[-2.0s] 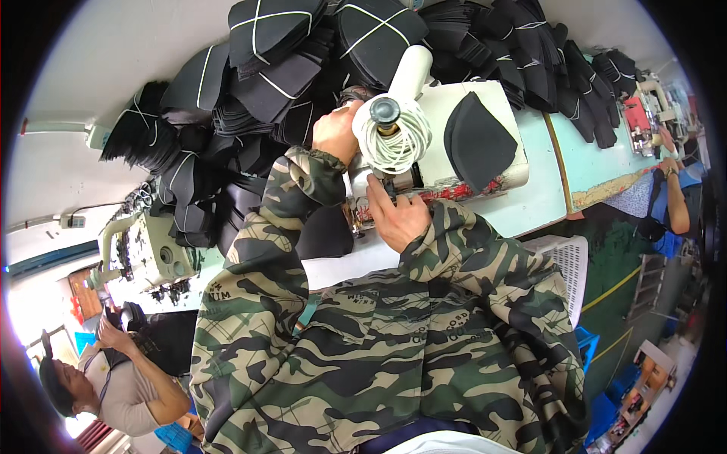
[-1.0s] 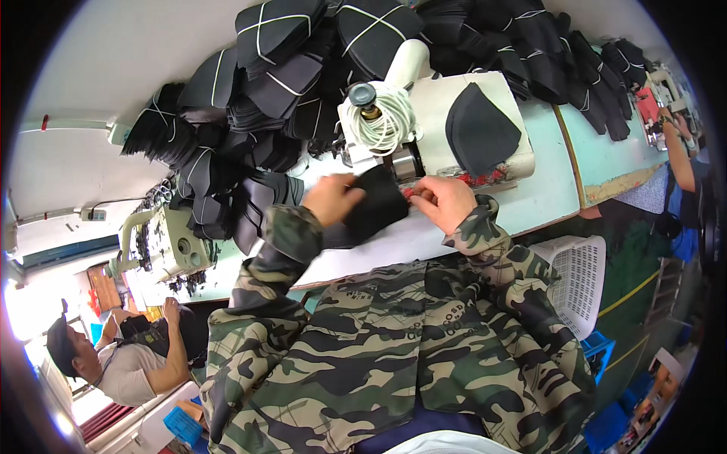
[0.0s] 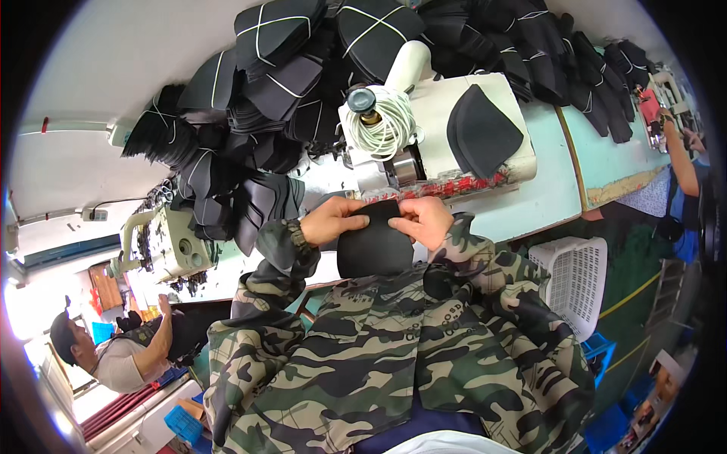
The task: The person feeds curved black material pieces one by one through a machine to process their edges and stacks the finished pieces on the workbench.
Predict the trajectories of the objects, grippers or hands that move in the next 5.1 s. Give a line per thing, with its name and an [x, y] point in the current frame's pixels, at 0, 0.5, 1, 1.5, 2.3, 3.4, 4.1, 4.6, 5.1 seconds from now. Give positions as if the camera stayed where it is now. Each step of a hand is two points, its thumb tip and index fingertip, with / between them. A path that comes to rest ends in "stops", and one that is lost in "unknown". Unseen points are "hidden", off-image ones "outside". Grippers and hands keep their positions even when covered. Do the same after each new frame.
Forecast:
curved black material piece: [375, 241] [369, 225] [397, 205] [487, 123] [494, 135] hidden hidden hidden hidden
curved black material piece: hidden hidden [344, 233] [336, 227] [361, 219] [494, 134] [494, 134] [494, 134] hidden
curved black material piece: hidden hidden hidden hidden hidden [340, 227] [364, 223] [397, 205] [492, 134]
left hand: [368, 222]/[378, 220] [362, 196]/[368, 199] [378, 182]/[382, 191] [329, 218]/[320, 202] [355, 196]/[359, 202] [331, 214]/[322, 204] [358, 195]/[362, 201] [381, 182]/[382, 189] [334, 201]/[324, 192]
right hand: [392, 223]/[402, 225] [411, 186]/[419, 182] [415, 186]/[421, 167] [497, 145]/[500, 132] [414, 193]/[420, 187] [441, 198]/[447, 187] [408, 192]/[413, 186] [418, 187]/[421, 172] [532, 149]/[533, 140]

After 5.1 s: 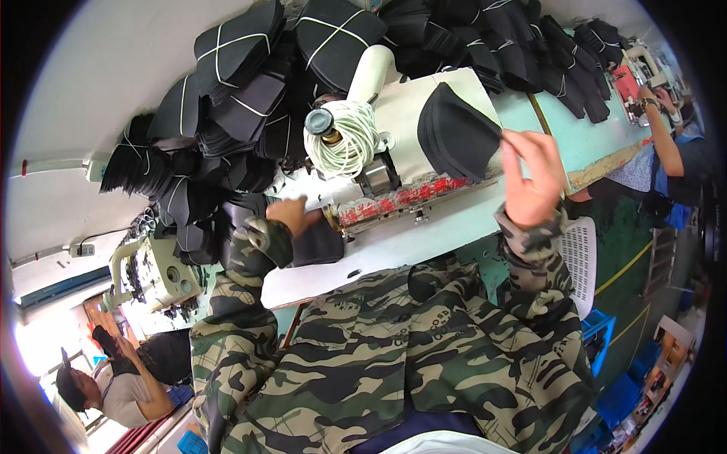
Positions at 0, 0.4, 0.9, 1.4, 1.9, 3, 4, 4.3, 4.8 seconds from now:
curved black material piece: [318, 239] [316, 247] [343, 247] [343, 230] [385, 211] [474, 131] [474, 131] hidden hidden
curved black material piece: hidden hidden hidden hidden [323, 243] [351, 246] [401, 210] [471, 133] [469, 129]
curved black material piece: hidden hidden hidden hidden hidden hidden [321, 244] [323, 237] [356, 246]
left hand: [314, 212]/[303, 203] [311, 224]/[301, 217] [336, 231]/[347, 225] [337, 207]/[343, 212] [357, 186]/[356, 197] [352, 220]/[357, 224] [361, 229]/[366, 237] [319, 223]/[310, 207] [351, 225]/[356, 228]
right hand: [509, 144]/[509, 135] [310, 153]/[323, 96] [376, 188]/[389, 173] [396, 207]/[404, 198] [404, 195]/[410, 178] [371, 228]/[379, 232] [424, 208]/[425, 195] [478, 157]/[478, 148] [375, 227]/[382, 225]

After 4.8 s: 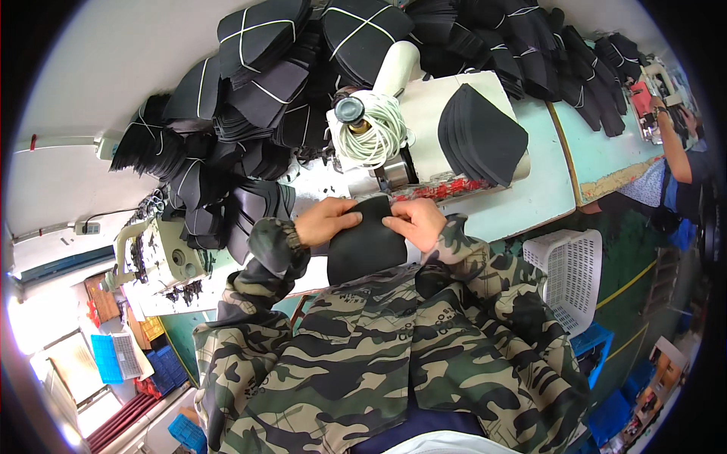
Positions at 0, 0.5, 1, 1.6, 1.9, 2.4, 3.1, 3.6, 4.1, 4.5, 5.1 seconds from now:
curved black material piece: [367, 241] [361, 220] [355, 221] [409, 206] [476, 163] [490, 132] [490, 132] [490, 132] [490, 132] hidden hidden
curved black material piece: hidden hidden hidden [329, 234] [329, 234] [331, 232] [328, 233] [366, 217] [396, 207] [513, 105] [493, 134]
curved black material piece: hidden hidden hidden hidden hidden hidden hidden [333, 251] [333, 241] [332, 235] [349, 267]
left hand: [363, 219]/[368, 223] [360, 184]/[364, 195] [356, 192]/[359, 201] [369, 181]/[366, 194] [324, 178]/[316, 177] [321, 216]/[312, 206] [321, 209]/[318, 186] [354, 192]/[352, 193] [379, 188]/[370, 187] [325, 216]/[315, 208] [347, 245]/[345, 246]
right hand: [386, 223]/[393, 221] [407, 191]/[410, 168] [407, 187]/[412, 167] [441, 211]/[441, 198] [520, 162]/[521, 151] [472, 186]/[476, 176] [490, 179]/[491, 170] [397, 195]/[403, 186] [417, 191]/[419, 178] [525, 167]/[521, 152] [383, 238]/[392, 222]

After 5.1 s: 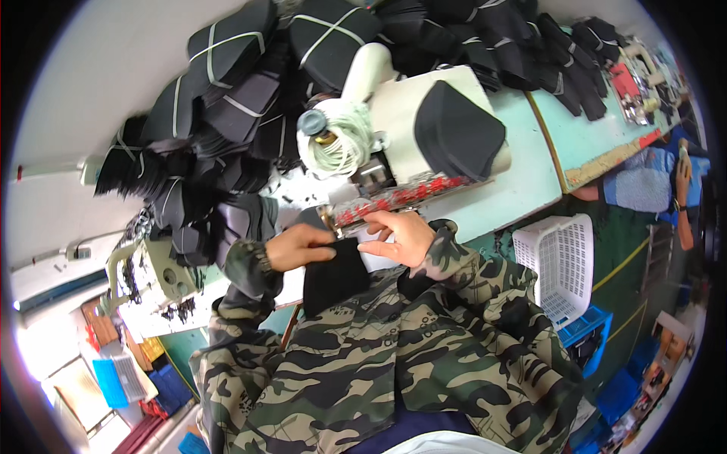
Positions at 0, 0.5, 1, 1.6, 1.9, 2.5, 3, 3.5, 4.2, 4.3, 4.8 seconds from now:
curved black material piece: [335, 276] [340, 235] [375, 213] [470, 130] [470, 130] [470, 130] [470, 130] hidden hidden hidden hidden
curved black material piece: hidden hidden [314, 246] [317, 239] [333, 273] [341, 231] [388, 211] [464, 130] stops
left hand: [331, 253]/[330, 255] [336, 203]/[337, 214] [351, 190]/[352, 198] [314, 228]/[302, 212] [330, 254]/[334, 255] [336, 203]/[341, 211] [349, 186]/[348, 198] [313, 227]/[305, 210] [294, 172]/[297, 169] [300, 166]/[307, 167] [301, 163]/[310, 173]
right hand: [366, 244]/[373, 227] [385, 194]/[390, 189] [394, 196]/[396, 181] [440, 186]/[446, 175] [381, 246]/[387, 236] [387, 198]/[392, 190] [409, 212]/[412, 202] [432, 188]/[438, 176] [393, 239]/[406, 234] [411, 233]/[423, 233] [404, 222]/[410, 221]

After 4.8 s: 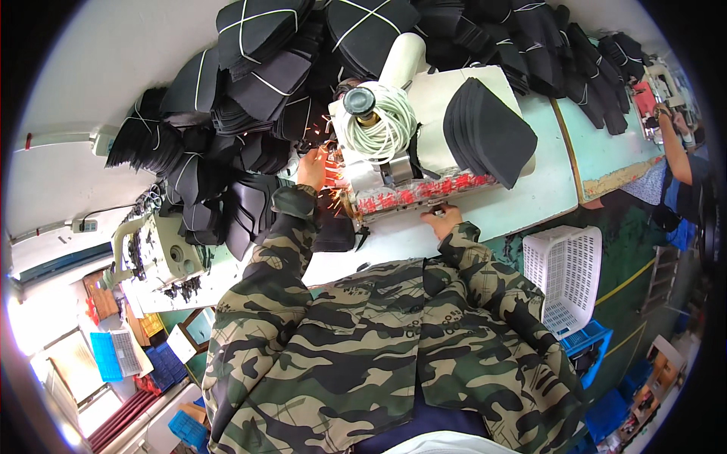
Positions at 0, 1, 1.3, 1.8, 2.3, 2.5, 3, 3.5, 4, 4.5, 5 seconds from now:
curved black material piece: [334, 226] [334, 226] [334, 226] [334, 226] [334, 226] [334, 226] [334, 226] [334, 226] [334, 226] [332, 223] [371, 239]
left hand: [322, 147]/[330, 158] [332, 148]/[333, 147] [315, 192]/[327, 192] [299, 194]/[313, 189] [304, 195]/[319, 190] [295, 217]/[307, 208] [309, 190]/[323, 185] [311, 182]/[323, 183] [298, 181]/[306, 181] [323, 209]/[316, 199] [363, 213]/[370, 215]
right hand: [422, 215]/[427, 215] [426, 212]/[431, 213] [421, 225]/[424, 228] [335, 282]/[320, 266] [325, 271]/[305, 255] [341, 282]/[321, 273] [336, 266]/[322, 253] [326, 275]/[313, 255] [342, 285]/[333, 267] [506, 162]/[524, 145] [389, 209]/[393, 210]

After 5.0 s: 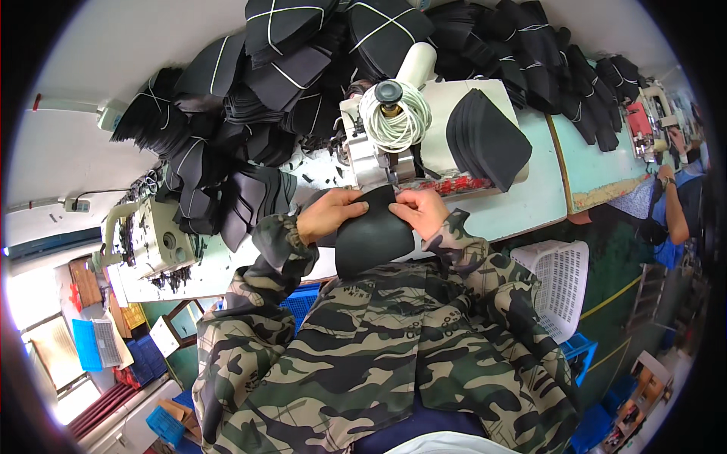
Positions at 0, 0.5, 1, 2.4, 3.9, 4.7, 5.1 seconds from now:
curved black material piece: [374, 234] [367, 215] [364, 215] [502, 141] stops
curved black material piece: hidden hidden hidden [347, 253] [362, 220] [366, 219] [392, 198]
left hand: [366, 209]/[372, 212] [365, 187]/[366, 195] [365, 188]/[367, 196] [356, 230]/[355, 232] [366, 196]/[366, 203] [366, 191]/[368, 196] [384, 177]/[388, 183]
right hand: [391, 207]/[395, 209] [419, 179]/[423, 174] [414, 182]/[420, 165] [402, 222]/[407, 212] [414, 190]/[422, 183] [420, 181]/[427, 178] [412, 184]/[418, 161]

